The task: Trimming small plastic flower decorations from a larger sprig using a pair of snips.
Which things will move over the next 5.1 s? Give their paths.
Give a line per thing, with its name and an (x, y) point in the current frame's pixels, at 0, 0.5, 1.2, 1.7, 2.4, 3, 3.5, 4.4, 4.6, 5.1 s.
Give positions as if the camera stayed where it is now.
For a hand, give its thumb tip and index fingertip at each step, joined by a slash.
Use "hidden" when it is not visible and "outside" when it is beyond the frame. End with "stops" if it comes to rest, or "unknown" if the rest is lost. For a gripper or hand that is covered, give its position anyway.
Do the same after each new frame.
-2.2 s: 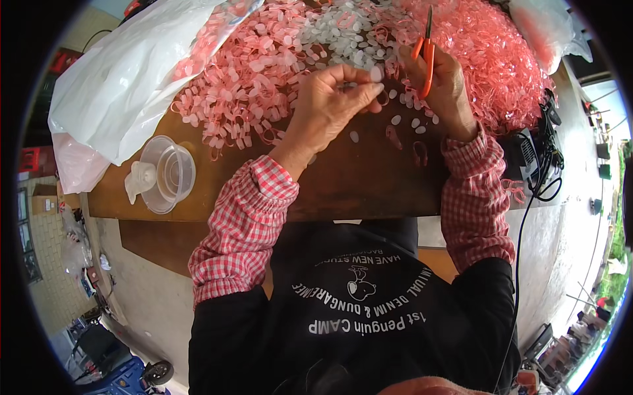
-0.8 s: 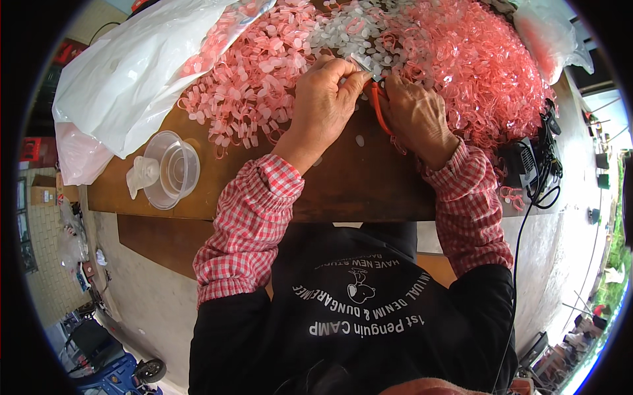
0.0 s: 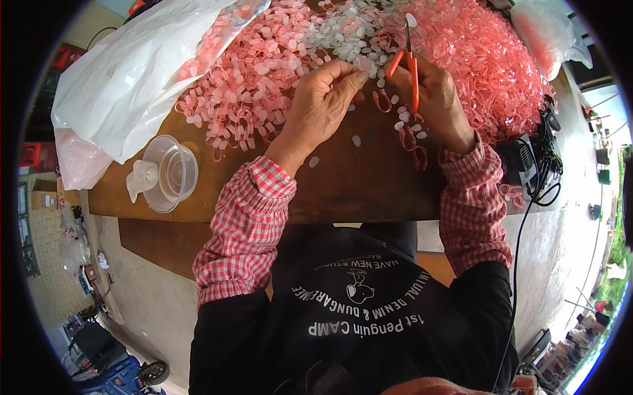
orange-handled snips: (408, 55) (399, 59) (433, 47) (418, 51) (410, 55) (384, 59) (379, 70) (380, 71) (402, 56) (389, 60)
small pink plastic sprig with oval petals: (363, 65) (377, 76) hidden hidden hidden hidden hidden hidden hidden hidden
small pink plastic sprig with oval petals: hidden hidden hidden hidden hidden (347, 40) (346, 48) (357, 54) (365, 65) (372, 85)
left hand: (364, 78)/(365, 81) (370, 82)/(370, 79) (305, 49)/(299, 46) (280, 50)/(278, 44) (287, 37)/(283, 34) (333, 44)/(343, 35) (335, 53)/(345, 44) (351, 57)/(356, 46) (359, 69)/(359, 53) (375, 88)/(374, 84)
right hand: (389, 72)/(387, 72) (383, 81)/(377, 78) (425, 61)/(449, 61) (416, 63)/(438, 64) (409, 69)/(433, 68) (382, 80)/(394, 56) (378, 94)/(389, 63) (380, 86)/(395, 76) (386, 77)/(392, 68) (387, 77)/(391, 58)

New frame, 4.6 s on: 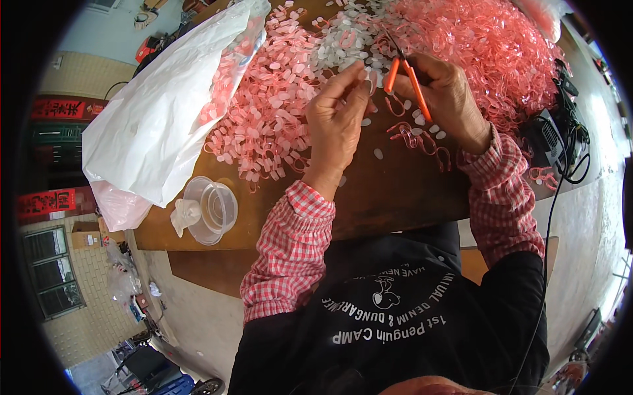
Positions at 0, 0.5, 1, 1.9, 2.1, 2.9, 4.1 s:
orange-handled snips: (402, 59) (390, 66) (406, 55) (382, 80) (380, 82) (401, 53) (403, 57)
small pink plastic sprig with oval petals: (369, 78) (381, 95) (357, 71) (356, 72) (355, 74) (372, 77) hidden
left hand: (364, 84)/(360, 66) (384, 98)/(383, 94) (369, 88)/(365, 87) (362, 87)/(358, 88) (357, 88)/(353, 89) (366, 91)/(364, 87) (314, 78)/(323, 67)
right hand: (392, 85)/(396, 73) (393, 84)/(392, 64) (401, 73)/(408, 58) (391, 96)/(396, 72) (391, 97)/(395, 72) (387, 76)/(393, 73) (406, 66)/(432, 62)

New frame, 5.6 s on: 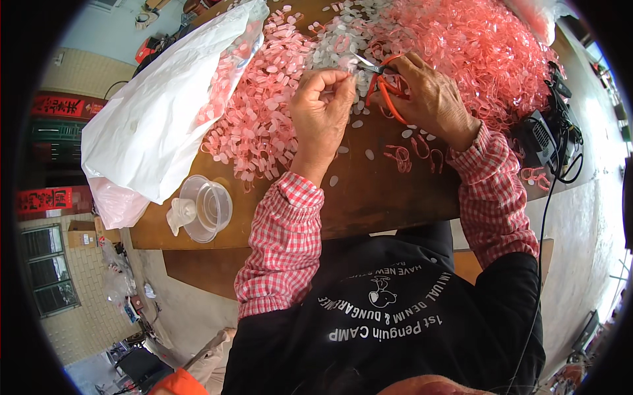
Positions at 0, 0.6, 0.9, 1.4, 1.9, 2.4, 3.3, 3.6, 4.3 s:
right hand: (380, 95)/(389, 64) (371, 101)/(390, 70) (376, 99)/(393, 68) (384, 93)/(398, 70) (380, 98)/(398, 73) (387, 94)/(401, 82) (381, 99)/(394, 74) stops

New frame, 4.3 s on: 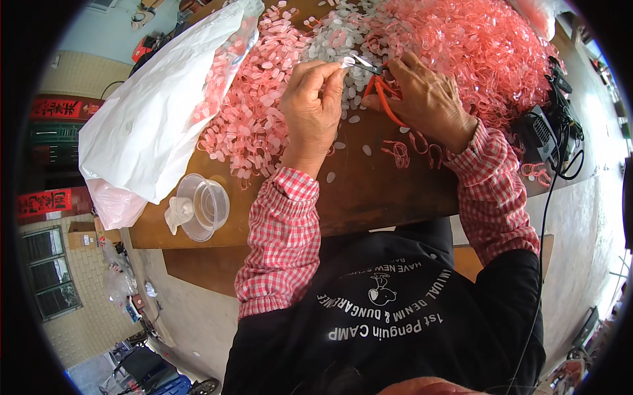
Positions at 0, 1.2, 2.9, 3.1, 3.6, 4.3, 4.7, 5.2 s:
right hand: (373, 99)/(394, 70) (371, 92)/(398, 73) (377, 95)/(400, 75) (379, 92)/(402, 76) (371, 84)/(391, 90) (378, 91)/(401, 70) stops

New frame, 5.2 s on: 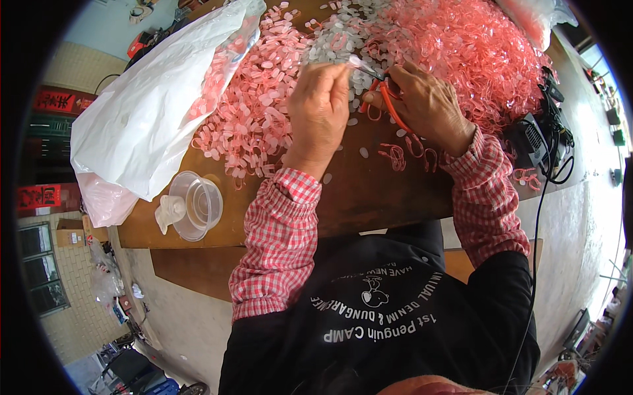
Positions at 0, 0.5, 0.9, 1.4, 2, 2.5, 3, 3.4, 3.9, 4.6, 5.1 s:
orange-handled snips: (384, 79) (384, 79) (385, 78) (392, 62) (392, 64) (403, 58) (397, 59) (387, 80) (375, 81) (372, 85) (387, 65)
small pink plastic sprig with oval petals: (354, 61) (355, 64) (357, 65) (344, 69) (366, 78) (379, 80) (377, 81) (352, 72) (354, 69) (346, 73) (376, 79)
left hand: (346, 73)/(341, 68) (348, 74)/(344, 70) (352, 76)/(350, 68) (332, 69)/(338, 69) (360, 84)/(357, 77) (369, 88)/(366, 82) (365, 85)/(366, 78) (341, 74)/(348, 71) (348, 75)/(353, 73) (343, 75)/(346, 76) (373, 96)/(369, 87)
right hand: (377, 96)/(397, 80) (377, 95)/(399, 80) (376, 89)/(401, 77) (380, 77)/(399, 71) (371, 82)/(380, 79) (390, 77)/(392, 77) (387, 80)/(388, 79) (378, 99)/(396, 85) (375, 101)/(379, 76) (375, 92)/(383, 89) (379, 88)/(376, 79)

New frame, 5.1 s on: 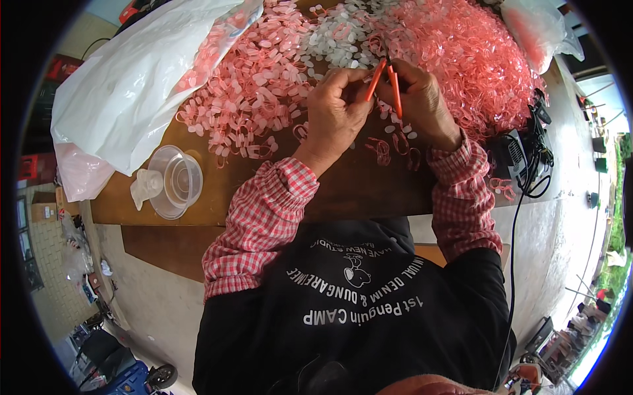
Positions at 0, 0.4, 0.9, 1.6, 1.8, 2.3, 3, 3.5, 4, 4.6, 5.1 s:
orange-handled snips: (388, 63) (427, 45) (409, 56) (396, 65) (392, 66) (390, 64) (373, 74) (375, 75) (375, 79) (390, 56) (403, 55)
small pink plastic sprig with oval petals: hidden hidden hidden (303, 33) (303, 38) (280, 23) (347, 54) (355, 65) (355, 68) (358, 79) (367, 79)
left hand: (368, 91)/(365, 81) (385, 110)/(380, 98) (292, 18)/(297, 10) (298, 37)/(277, 40) (300, 38)/(288, 38) (283, 22)/(282, 28) (337, 59)/(342, 50) (345, 70)/(347, 62) (345, 72)/(348, 63) (354, 85)/(357, 73) (364, 95)/(365, 80)
right hand: (375, 84)/(373, 75) (416, 59)/(421, 64) (407, 69)/(428, 73) (398, 74)/(414, 74) (396, 76)/(410, 74) (393, 78)/(404, 72) (371, 101)/(383, 64) (373, 96)/(384, 67) (371, 98)/(384, 78) (375, 83)/(382, 66) (384, 71)/(391, 73)

